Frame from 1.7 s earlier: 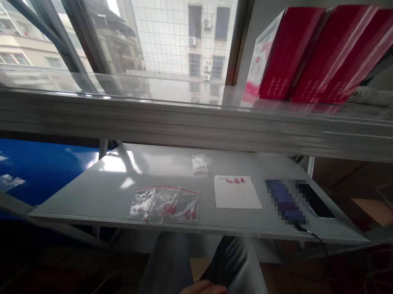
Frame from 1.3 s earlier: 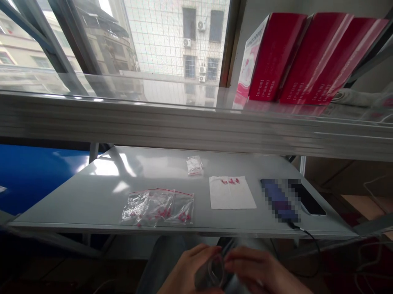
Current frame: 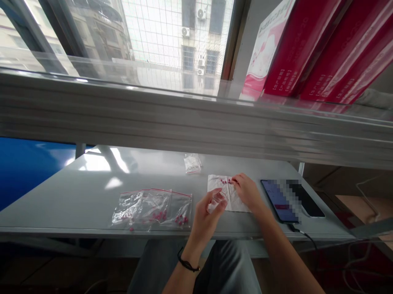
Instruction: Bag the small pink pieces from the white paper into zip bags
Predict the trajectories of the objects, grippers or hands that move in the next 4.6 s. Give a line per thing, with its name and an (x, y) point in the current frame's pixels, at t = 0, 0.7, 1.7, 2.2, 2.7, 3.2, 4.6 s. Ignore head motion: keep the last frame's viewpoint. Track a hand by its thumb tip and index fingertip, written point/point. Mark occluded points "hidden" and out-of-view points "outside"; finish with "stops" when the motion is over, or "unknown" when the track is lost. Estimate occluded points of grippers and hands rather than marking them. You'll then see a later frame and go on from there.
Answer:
right hand: (232, 181)/(230, 183) (231, 182)/(228, 183) (233, 181)/(230, 182) (233, 182)/(230, 183) (227, 184)/(222, 188) (229, 183)/(226, 182) (225, 194)/(223, 198)

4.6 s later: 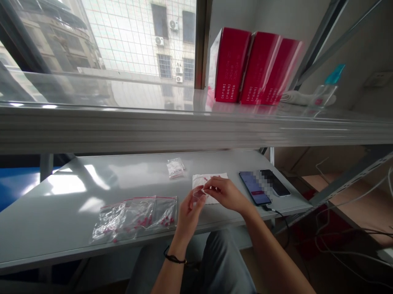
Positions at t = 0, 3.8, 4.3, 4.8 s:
clear zip bag with red seal: (198, 198) (158, 212) hidden hidden
clear zip bag with red seal: (176, 167) (176, 167) (176, 170) (199, 188)
left hand: (204, 195)/(204, 187) (157, 198)/(153, 208) (175, 177)/(174, 176) (199, 204)/(209, 195)
right hand: (205, 190)/(204, 193) (237, 217)/(249, 230) unknown

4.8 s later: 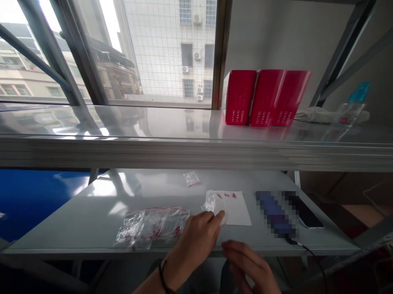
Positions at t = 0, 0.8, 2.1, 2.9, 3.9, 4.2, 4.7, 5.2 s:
clear zip bag with red seal: (212, 205) (214, 247) (213, 213) (213, 213) (212, 213) stops
left hand: (212, 223)/(223, 214) (224, 276)/(231, 232) (222, 215)/(217, 203) (221, 215)/(216, 203) (220, 214)/(216, 204) (220, 214)/(216, 204) (218, 213)/(214, 203) (216, 211)/(213, 204)
right hand: (236, 268)/(218, 254) (239, 266)/(217, 264) (228, 194)/(226, 196) (223, 196)/(222, 198) (223, 194)/(220, 196) (221, 193)/(219, 196) (223, 198)/(220, 200) (237, 223)/(233, 223)

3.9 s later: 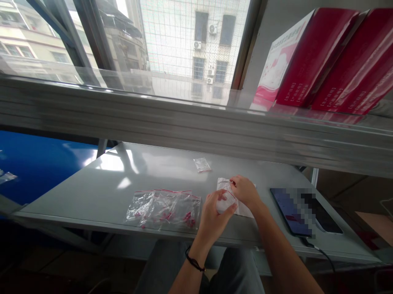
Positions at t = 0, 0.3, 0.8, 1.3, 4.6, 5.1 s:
clear zip bag with red seal: (225, 203) (225, 202) (224, 201) (222, 200) (125, 207) (129, 202)
left hand: (234, 205)/(229, 194) (233, 205)/(228, 194) (231, 203)/(226, 193) (229, 201)/(225, 193) (125, 193)/(121, 197) (200, 171)/(200, 169)
right hand: (233, 183)/(229, 185) (232, 182)/(229, 185) (238, 189)/(233, 190) (248, 215)/(242, 214) unknown

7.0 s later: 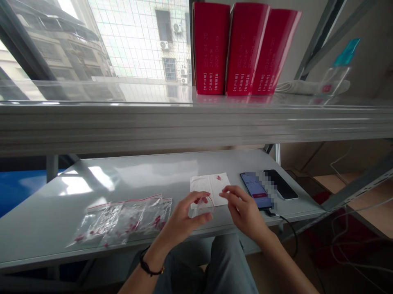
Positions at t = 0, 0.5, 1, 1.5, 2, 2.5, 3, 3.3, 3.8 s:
left hand: (211, 214)/(210, 196) (204, 201)/(202, 191) (208, 205)/(207, 195) stops
right hand: (230, 199)/(217, 194) (217, 177)/(216, 178) (219, 177)/(217, 179) (219, 179)/(217, 180) (220, 179)/(218, 181) (220, 179)/(217, 180) (217, 178)/(214, 181) (209, 182)/(208, 182) (214, 176)/(213, 177)

